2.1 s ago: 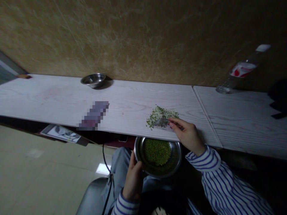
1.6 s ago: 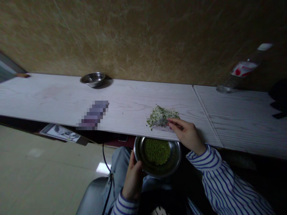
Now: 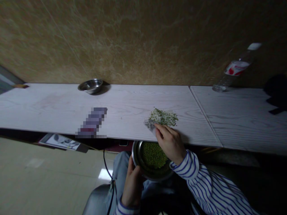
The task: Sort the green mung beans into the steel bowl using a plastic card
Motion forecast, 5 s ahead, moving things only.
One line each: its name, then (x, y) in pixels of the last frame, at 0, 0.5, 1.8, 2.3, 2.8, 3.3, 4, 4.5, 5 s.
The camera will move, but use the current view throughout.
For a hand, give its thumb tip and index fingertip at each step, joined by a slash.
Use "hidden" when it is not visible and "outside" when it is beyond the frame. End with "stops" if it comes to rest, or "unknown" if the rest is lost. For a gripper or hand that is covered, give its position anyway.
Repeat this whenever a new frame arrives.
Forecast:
steel bowl of green mung beans: (155, 159) (158, 160) (158, 160) (158, 160) (158, 160) (158, 160) (155, 159) (151, 157) (149, 156)
clear plastic card: (152, 126) (161, 122) (160, 125) (161, 128) (159, 129) (159, 130) (155, 129) (154, 127) (152, 127)
left hand: (144, 164)/(136, 149) (146, 164)/(139, 150) (146, 165)/(140, 151) (147, 165)/(139, 151) (146, 165)/(139, 150) (147, 165)/(139, 151) (144, 165)/(136, 149) (140, 163)/(134, 148) (138, 161)/(132, 148)
right hand: (157, 129)/(151, 125) (167, 124)/(161, 120) (168, 127)/(163, 123) (169, 129)/(164, 126) (167, 131)/(162, 127) (166, 132)/(161, 128) (163, 131)/(157, 127) (162, 128)/(156, 124) (160, 128)/(154, 124)

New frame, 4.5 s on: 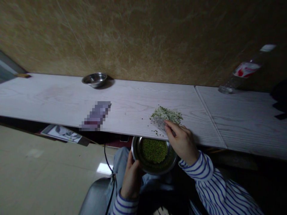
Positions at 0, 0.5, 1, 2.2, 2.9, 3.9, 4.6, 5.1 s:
steel bowl of green mung beans: (155, 154) (153, 153) (151, 152) (149, 152) (142, 151) (149, 159) (162, 163) (163, 162)
clear plastic card: (160, 124) (157, 124) (155, 126) (158, 118) (136, 114) (163, 121) (178, 129) (170, 121)
pile of mixed mung beans and rice: (166, 116) (165, 116) (165, 116) (162, 116) hidden (160, 120) (167, 118) (164, 116)
left hand: (144, 159)/(137, 144) (142, 157)/(135, 144) (140, 158)/(134, 142) (138, 158)/(133, 143) (130, 158)/(127, 143) (137, 167)/(135, 152) (149, 164)/(145, 152) (149, 162)/(144, 150)
right hand: (168, 126)/(162, 122) (166, 126)/(160, 122) (163, 127)/(159, 123) (160, 119)/(157, 112) (141, 113)/(136, 108) (169, 122)/(164, 114) (185, 129)/(177, 124) (178, 121)/(171, 117)

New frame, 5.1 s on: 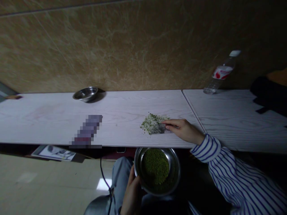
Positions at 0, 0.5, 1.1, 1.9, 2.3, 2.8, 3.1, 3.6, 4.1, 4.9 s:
steel bowl of green mung beans: (157, 170) (161, 169) (163, 169) stops
clear plastic card: (159, 128) (159, 123) (173, 122) (174, 126) (177, 129) (178, 131) (176, 134) (176, 130) (174, 131) (172, 132)
left hand: (143, 173)/(138, 160) (147, 171)/(141, 158) (150, 172)/(144, 159) (151, 173)/(146, 159) (151, 172)/(145, 158) (152, 173)/(146, 158) (152, 173)/(146, 158) (151, 172)/(145, 158) (151, 173)/(145, 158) (151, 174)/(146, 159)
right hand: (167, 127)/(159, 123) (165, 120)/(158, 118) (178, 119)/(172, 116) (179, 125)/(173, 121) (184, 127)/(178, 124) (185, 130)/(179, 126) (184, 132)/(178, 129) (183, 129)/(178, 125) (181, 130)/(175, 126) (180, 131)/(175, 127)

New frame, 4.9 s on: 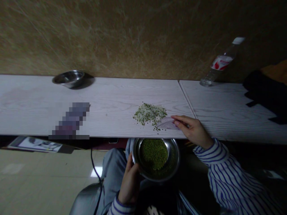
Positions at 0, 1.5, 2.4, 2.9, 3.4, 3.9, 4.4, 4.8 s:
clear plastic card: (167, 123) (169, 127) (166, 129) (167, 130) (168, 127) (163, 127) (165, 124) (162, 125)
right hand: (175, 122)/(169, 118) (177, 126)/(172, 122) (175, 129)/(169, 124) (177, 129)/(170, 124) (176, 127)/(171, 122) (171, 126)/(166, 121) (172, 124)/(167, 118) (170, 124)/(164, 119)

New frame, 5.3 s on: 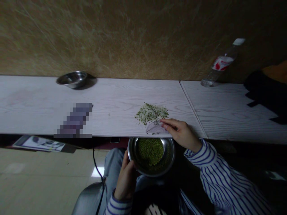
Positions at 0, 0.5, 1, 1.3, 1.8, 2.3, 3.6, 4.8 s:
steel bowl of green mung beans: (151, 155) (152, 156) (153, 156) (154, 156) (155, 156) (156, 157) stops
clear plastic card: (156, 127) (166, 126) (163, 118) (163, 110) (158, 113) (168, 117) (169, 122) (168, 126)
left hand: (140, 159)/(133, 144) (140, 161)/(134, 145) (140, 157)/(134, 146) (142, 158)/(137, 146) (143, 159)/(137, 146) (143, 160)/(137, 147) (144, 161)/(138, 147) (144, 163)/(139, 147)
right hand: (164, 125)/(157, 121) (173, 125)/(168, 120) (169, 115)/(163, 112) (169, 108)/(164, 104) (166, 111)/(160, 108) (175, 116)/(169, 112) (176, 121)/(171, 116) (174, 124)/(169, 120)

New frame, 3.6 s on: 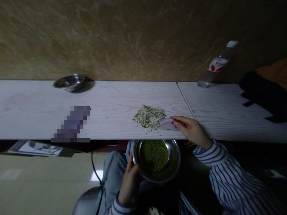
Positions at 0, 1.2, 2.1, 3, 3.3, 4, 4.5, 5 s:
clear plastic card: (167, 124) (165, 128) (163, 124) (161, 127) (163, 123) (163, 119) (163, 123) (163, 124)
right hand: (173, 122)/(168, 118) (171, 125)/(166, 121) (170, 123)/(165, 119) (167, 125)/(162, 121) (170, 123)/(164, 118) (170, 117)/(165, 113) (168, 122)/(163, 117) (170, 123)/(164, 119)

